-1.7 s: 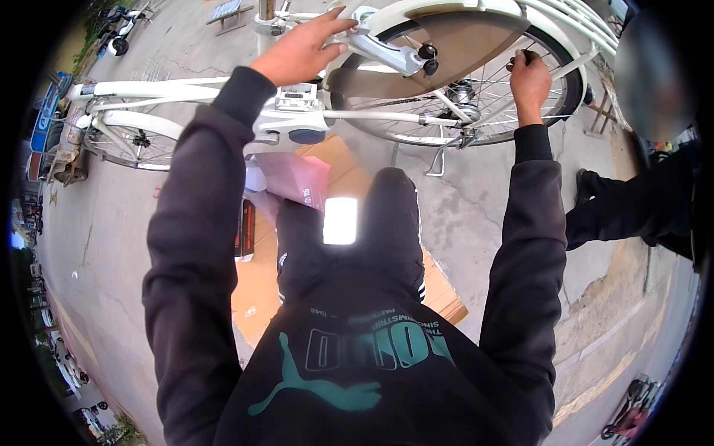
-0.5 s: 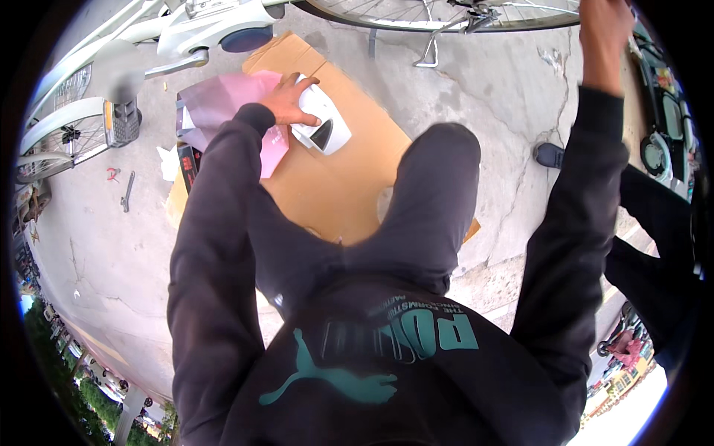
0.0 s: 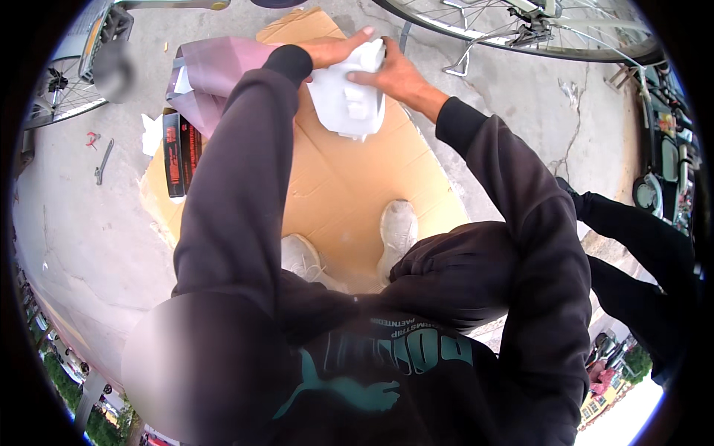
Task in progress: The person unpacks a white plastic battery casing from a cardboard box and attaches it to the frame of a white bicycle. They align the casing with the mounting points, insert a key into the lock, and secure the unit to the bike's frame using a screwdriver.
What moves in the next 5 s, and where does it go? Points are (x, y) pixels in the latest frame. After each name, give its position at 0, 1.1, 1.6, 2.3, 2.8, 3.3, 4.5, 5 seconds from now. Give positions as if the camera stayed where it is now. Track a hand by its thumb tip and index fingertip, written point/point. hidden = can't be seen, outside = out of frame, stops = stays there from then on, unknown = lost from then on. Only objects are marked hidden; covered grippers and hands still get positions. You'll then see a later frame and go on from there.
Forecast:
white plastic battery pack: (348, 96) (412, 116) (416, 117) (344, 124) (299, 135) (281, 134) (292, 147) (311, 143)
left hand: (376, 35)/(351, 52) (376, 152)/(359, 107) (380, 164)/(361, 118) (311, 123)/(315, 68) (269, 152)/(263, 103) (254, 162)/(246, 127) (298, 174)/(312, 153) (317, 131)/(331, 93)
right hand: (346, 81)/(379, 40) (454, 133)/(445, 84) (457, 127)/(445, 82) (306, 113)/(316, 63) (378, 131)/(386, 111) (367, 138)/(371, 117) (373, 134)/(374, 131) outside

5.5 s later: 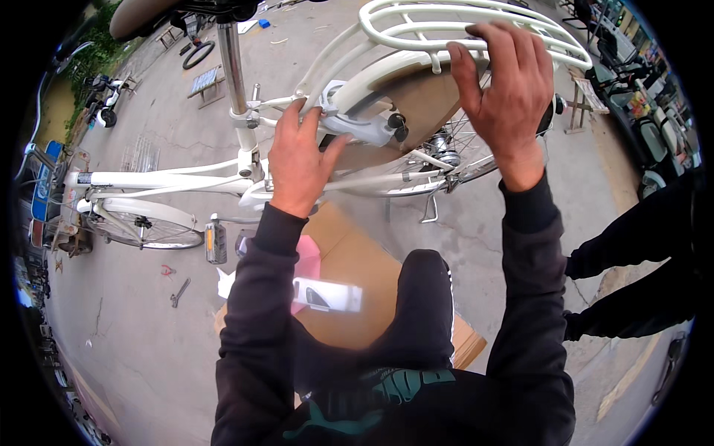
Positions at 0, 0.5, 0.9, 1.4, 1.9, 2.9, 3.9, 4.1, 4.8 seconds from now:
white plastic battery pack: (328, 295) (328, 295) (328, 295) (328, 295) (328, 295) (328, 295) (333, 286) (352, 285) (365, 269)
bunch of black-headed keys: (397, 126) (397, 126) (397, 126) (397, 126) (398, 122) (381, 237) hidden hidden hidden
left hand: (343, 135)/(320, 108) (354, 144)/(348, 133) (360, 135)/(344, 120) (362, 130)/(302, 100) (370, 128)/(319, 97) (296, 255)/(299, 235) (336, 274)/(335, 279) (365, 254)/(361, 258) (364, 290)/(363, 268)
right hand: (460, 40)/(475, 21) (422, 21)/(453, 28) (429, 12)/(460, 28) (430, 36)/(451, 24) (405, 111)/(404, 104) (372, 234)/(373, 238) (346, 306)/(342, 262) (348, 282)/(361, 242) (375, 283)/(381, 243)

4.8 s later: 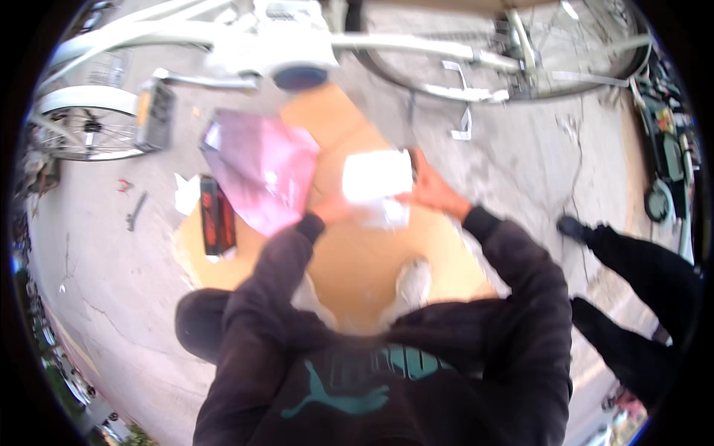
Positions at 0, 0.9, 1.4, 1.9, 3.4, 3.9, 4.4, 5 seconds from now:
white plastic battery pack: (377, 181) (477, 22) (425, 15) (428, 10) outside outside outside outside
left hand: (366, 212)/(367, 182) (384, 110)/(365, 56) (351, 94)/(339, 49) (356, 89)/(325, 43) (247, 38)/(315, 30) (250, 34)/(317, 27) (250, 32)/(314, 27) (281, 29)/(338, 35)
right hand: (391, 202)/(402, 150) (590, 87)/(545, 26) (521, 32)/(499, 1) (554, 54)/(527, 18) outside outside outside (431, 6)/outside

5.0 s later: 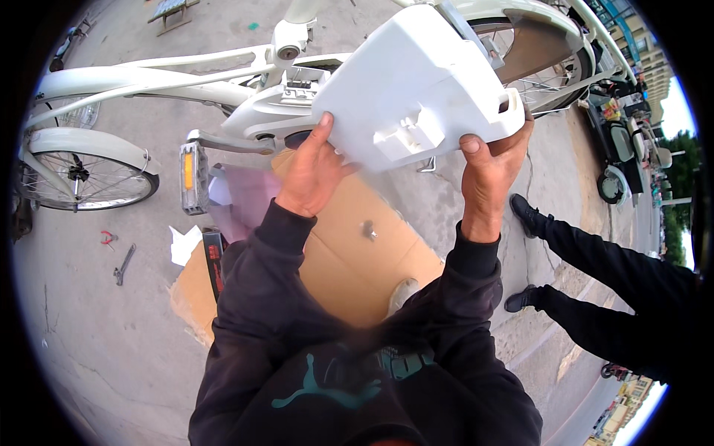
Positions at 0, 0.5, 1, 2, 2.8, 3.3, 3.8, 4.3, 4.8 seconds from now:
white plastic battery pack: (415, 91) (394, 81) (368, 71) (352, 50) (359, 40) (363, 38) (364, 42) (360, 42) (363, 47)
left hand: (319, 109)/(349, 107) (315, 120)/(338, 113) (306, 118)/(346, 102) (309, 83)/(347, 75) (299, 85)/(339, 73) (307, 86)/(345, 77) (299, 87)/(348, 86) (295, 90)/(346, 83) (303, 84)/(350, 76)
right hand: (456, 133)/(509, 93) (419, 104)/(478, 99) (365, 78)/(443, 74) (365, 21)/(431, 26) (344, 32)/(432, 36) (355, 30)/(430, 31) (351, 30)/(423, 31) (348, 25)/(422, 23) (346, 26)/(412, 17)

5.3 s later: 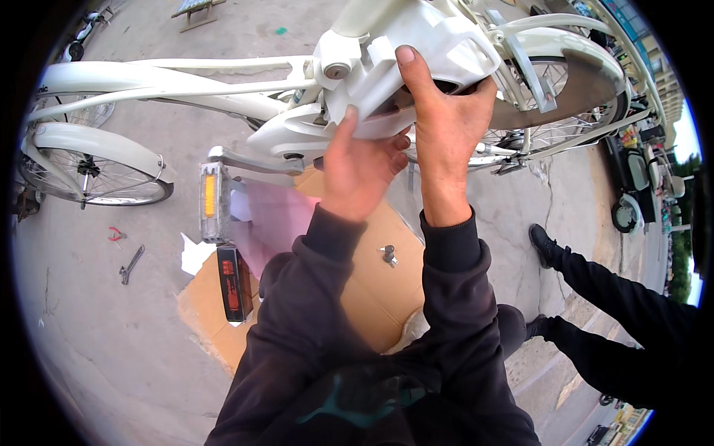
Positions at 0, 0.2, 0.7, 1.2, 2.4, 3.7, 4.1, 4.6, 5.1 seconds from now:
bunch of black-headed keys: (388, 255) (388, 255) (388, 255) (388, 255) (388, 249) (299, 86) (305, 98) (323, 78) (322, 77)
left hand: (348, 105)/(394, 100) (348, 108)/(396, 105) (345, 110)/(392, 105) (342, 108)/(397, 105) (382, 241)/(383, 235) (302, 92)/(299, 81) (316, 99)/(303, 93) (328, 85)/(315, 77) (329, 80)/(319, 106)
right hand: (400, 47)/(450, 45) (405, 52)/(451, 47) (410, 58)/(446, 54) (411, 52)/(460, 51) (389, 32)/(441, 34) (385, 51)/(449, 49) stops

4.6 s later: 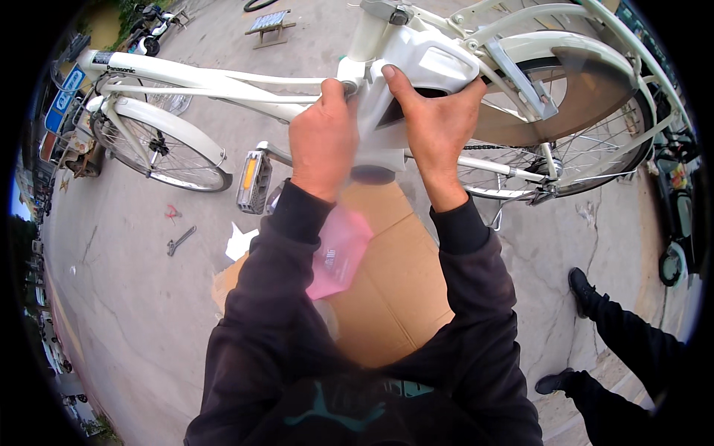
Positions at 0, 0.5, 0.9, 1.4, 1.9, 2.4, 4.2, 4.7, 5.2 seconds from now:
bunch of black-headed keys: (347, 94) (344, 92) (345, 91) (337, 119) (344, 115) (349, 91) (348, 103) (355, 118) (355, 118)
left hand: (354, 100)/(343, 93) (353, 95)/(348, 117) (352, 91)/(361, 122) (337, 92)/(357, 105) (344, 89)/(354, 109) (347, 89)/(342, 110) (333, 88)/(359, 119) (361, 137)/(374, 136) (385, 150)/(394, 142)
right hand: (388, 71)/(455, 68) (389, 72)/(455, 67) (391, 71)/(458, 65) (395, 71)/(459, 66) (401, 78)/(464, 73) (397, 74)/(457, 75) (405, 73)/(461, 73) (407, 72)/(456, 68) (414, 63)/(452, 52)

